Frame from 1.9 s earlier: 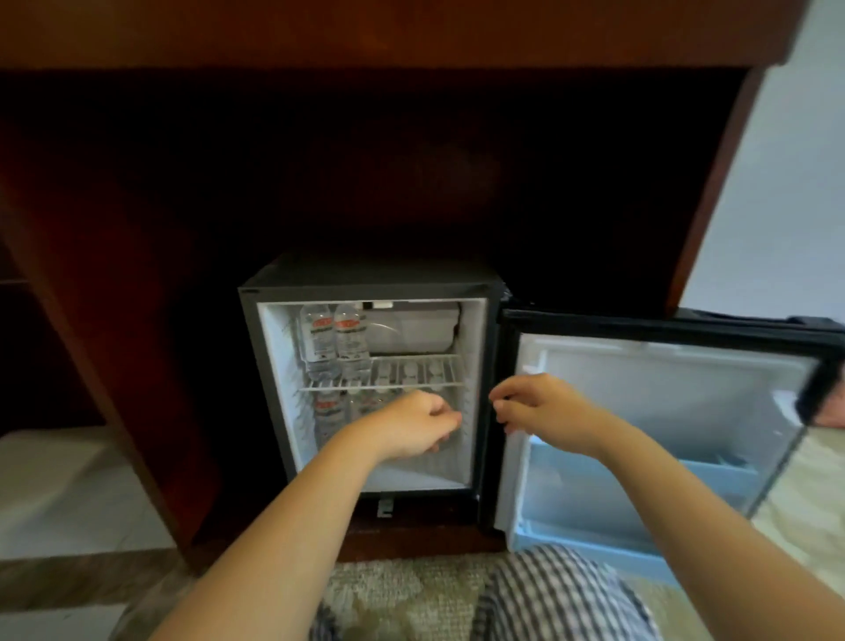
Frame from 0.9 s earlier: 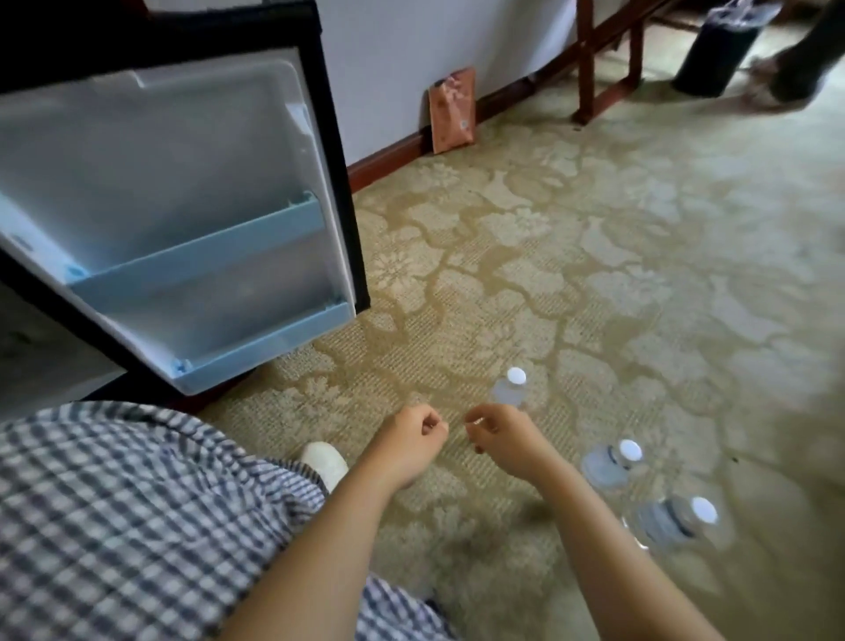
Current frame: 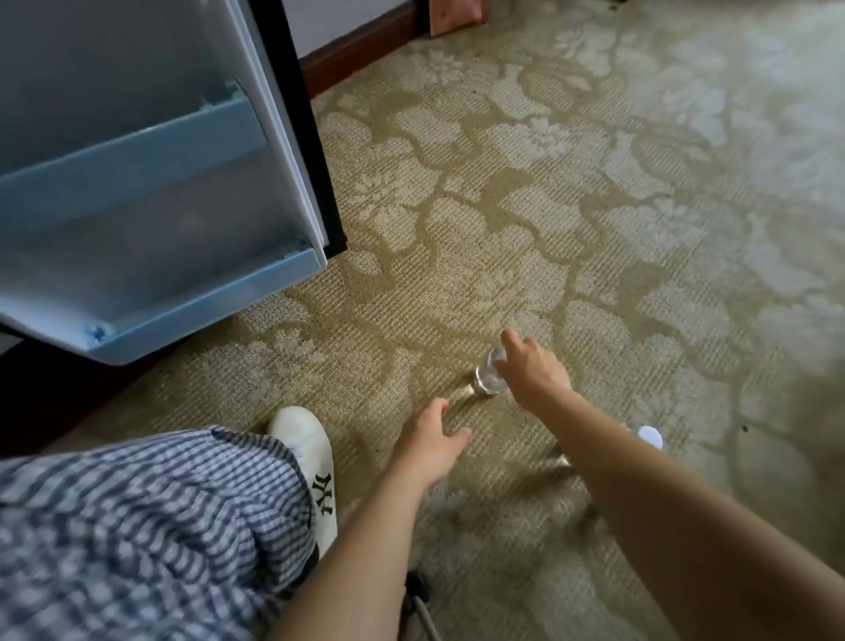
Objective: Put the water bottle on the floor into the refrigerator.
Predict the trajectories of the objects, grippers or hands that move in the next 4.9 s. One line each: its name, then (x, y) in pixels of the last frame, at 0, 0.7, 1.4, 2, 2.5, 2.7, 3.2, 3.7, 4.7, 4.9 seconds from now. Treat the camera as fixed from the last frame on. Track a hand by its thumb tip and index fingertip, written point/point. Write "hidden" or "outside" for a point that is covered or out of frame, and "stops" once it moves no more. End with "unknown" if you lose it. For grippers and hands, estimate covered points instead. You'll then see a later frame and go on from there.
clear water bottle with white cap: (494, 370) (454, 387) outside hidden outside outside outside outside outside outside
left hand: (467, 424)/(450, 396) (505, 419)/(472, 378) (89, 288)/(50, 282) unknown
right hand: (504, 369)/(505, 342) (440, 318)/(466, 323) outside unknown

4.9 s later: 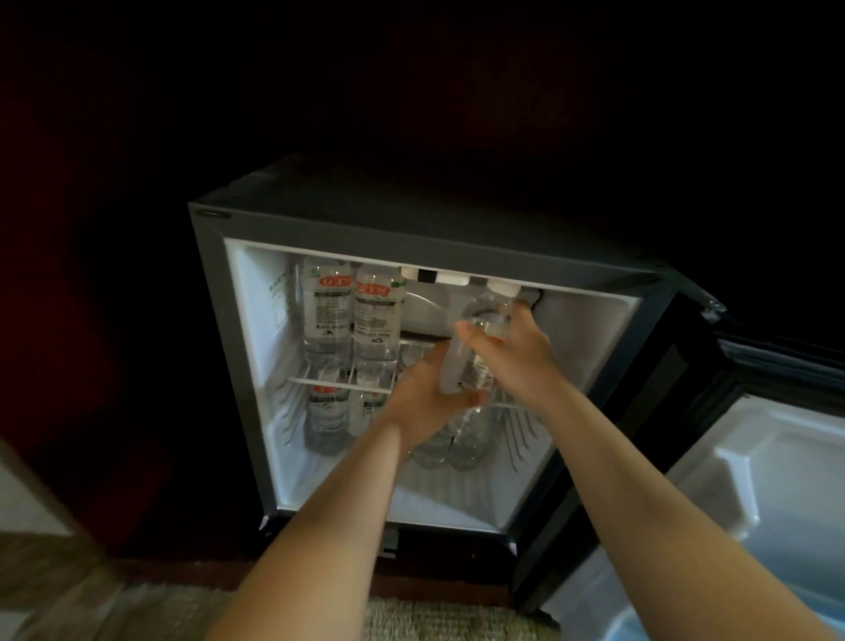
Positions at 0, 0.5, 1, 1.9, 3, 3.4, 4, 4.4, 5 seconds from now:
clear water bottle with white cap: (478, 344) (471, 330) (473, 321) (429, 318) stops
left hand: (493, 388)/(473, 338) (483, 360)/(461, 323) (472, 352)/(455, 323) (416, 363)/(416, 331) (421, 428)/(430, 439) (559, 579)/(534, 616) unknown
right hand: (454, 321)/(482, 304) (452, 297)/(469, 294) (451, 320)/(472, 289) (413, 312)/(440, 285) (475, 405)/(474, 422) (660, 558)/(639, 559) unknown

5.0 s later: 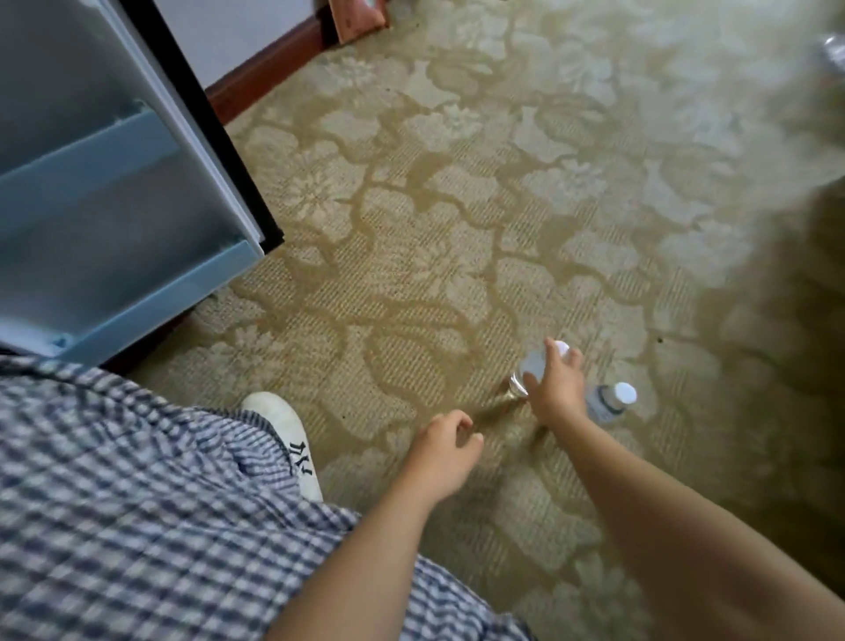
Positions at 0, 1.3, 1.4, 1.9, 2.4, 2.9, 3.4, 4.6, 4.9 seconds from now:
clear water bottle with white cap: (535, 370) (412, 395) (378, 398) hidden hidden outside outside outside outside
left hand: (480, 432)/(474, 423) (494, 406)/(469, 368) (470, 394)/(447, 370) (42, 251)/outside outside outside outside outside outside
right hand: (528, 374)/(547, 339) (409, 277)/(420, 303) (371, 250)/(385, 282) outside unknown

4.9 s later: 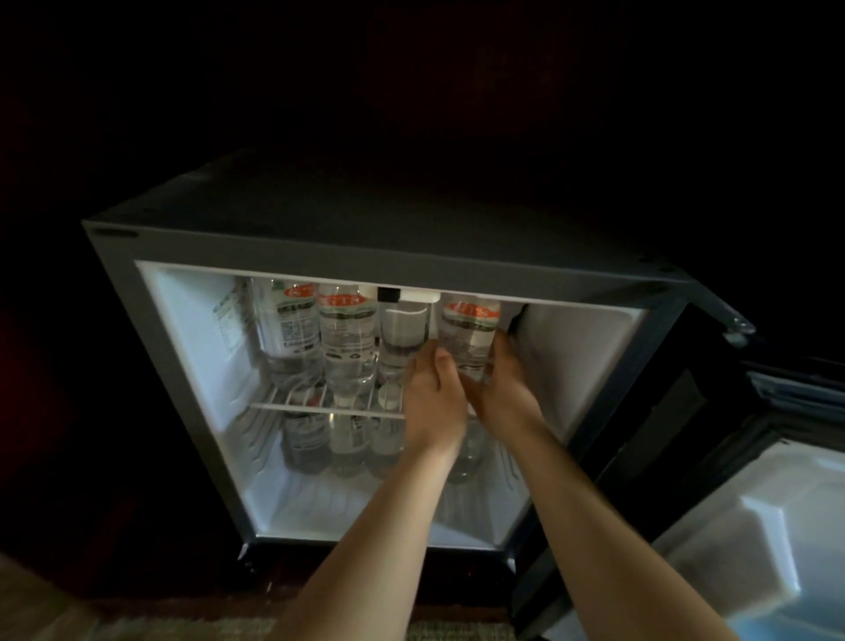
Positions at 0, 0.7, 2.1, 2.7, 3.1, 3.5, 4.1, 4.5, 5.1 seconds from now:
left hand: (438, 349)/(447, 337) (427, 366)/(435, 359) unknown
right hand: (448, 365)/(468, 336) (458, 385)/(468, 345) unknown

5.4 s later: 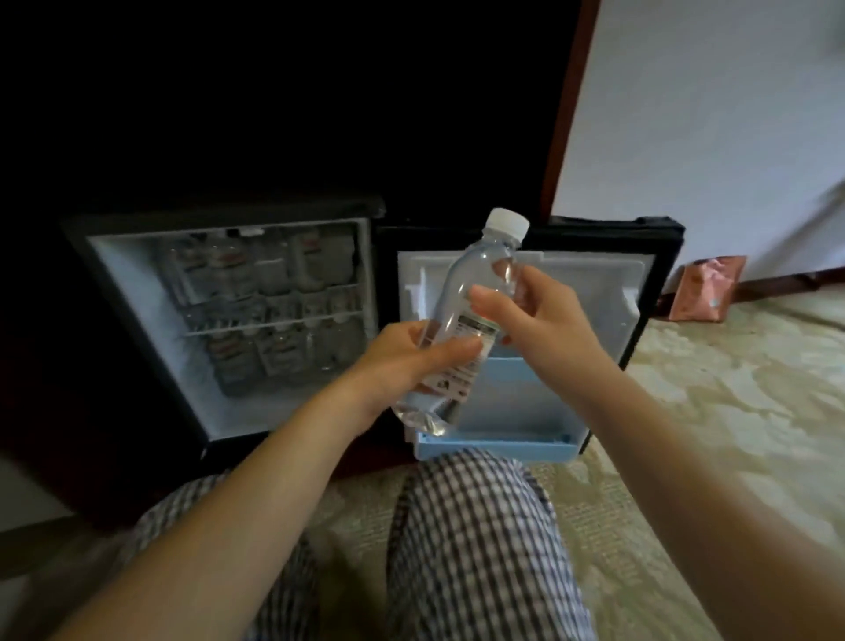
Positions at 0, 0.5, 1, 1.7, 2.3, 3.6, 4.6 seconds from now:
clear water bottle with white cap: (461, 324) (296, 288) (281, 264) (310, 262) (318, 259) (323, 259) (327, 258)
left hand: (484, 350)/(482, 344) (327, 298)/(328, 297) (310, 286)/(312, 281) (314, 285)/(312, 269) (306, 270)/(322, 264) (309, 266)/(325, 275) (311, 304)/(317, 316)
right hand: (466, 284)/(480, 290) (315, 267)/(321, 256) (288, 264)/(298, 239) (307, 268)/(330, 239) (328, 277)/(341, 265) (337, 275)/(343, 270) (329, 281)/(324, 285)

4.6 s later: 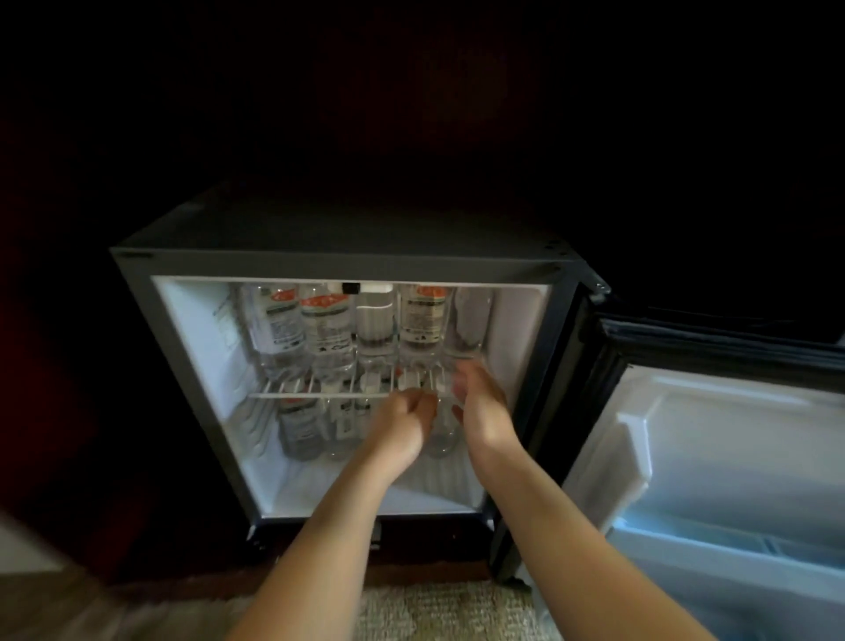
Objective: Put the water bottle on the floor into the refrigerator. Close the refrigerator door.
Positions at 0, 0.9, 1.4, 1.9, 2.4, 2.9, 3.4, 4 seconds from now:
mini refrigerator door with blue shelves: (726, 496) (726, 496) (726, 496) (702, 498) (731, 550) outside (433, 589) (406, 424)
left hand: (436, 390)/(444, 413) outside/(823, 599) outside (825, 320)/(750, 350) outside/(780, 375) outside/(807, 443) (386, 458)/(355, 371) (243, 355)/(192, 278)
right hand: (469, 363)/(452, 360) outside outside outside outside outside (435, 562)/(460, 569) (300, 291)/(324, 353)

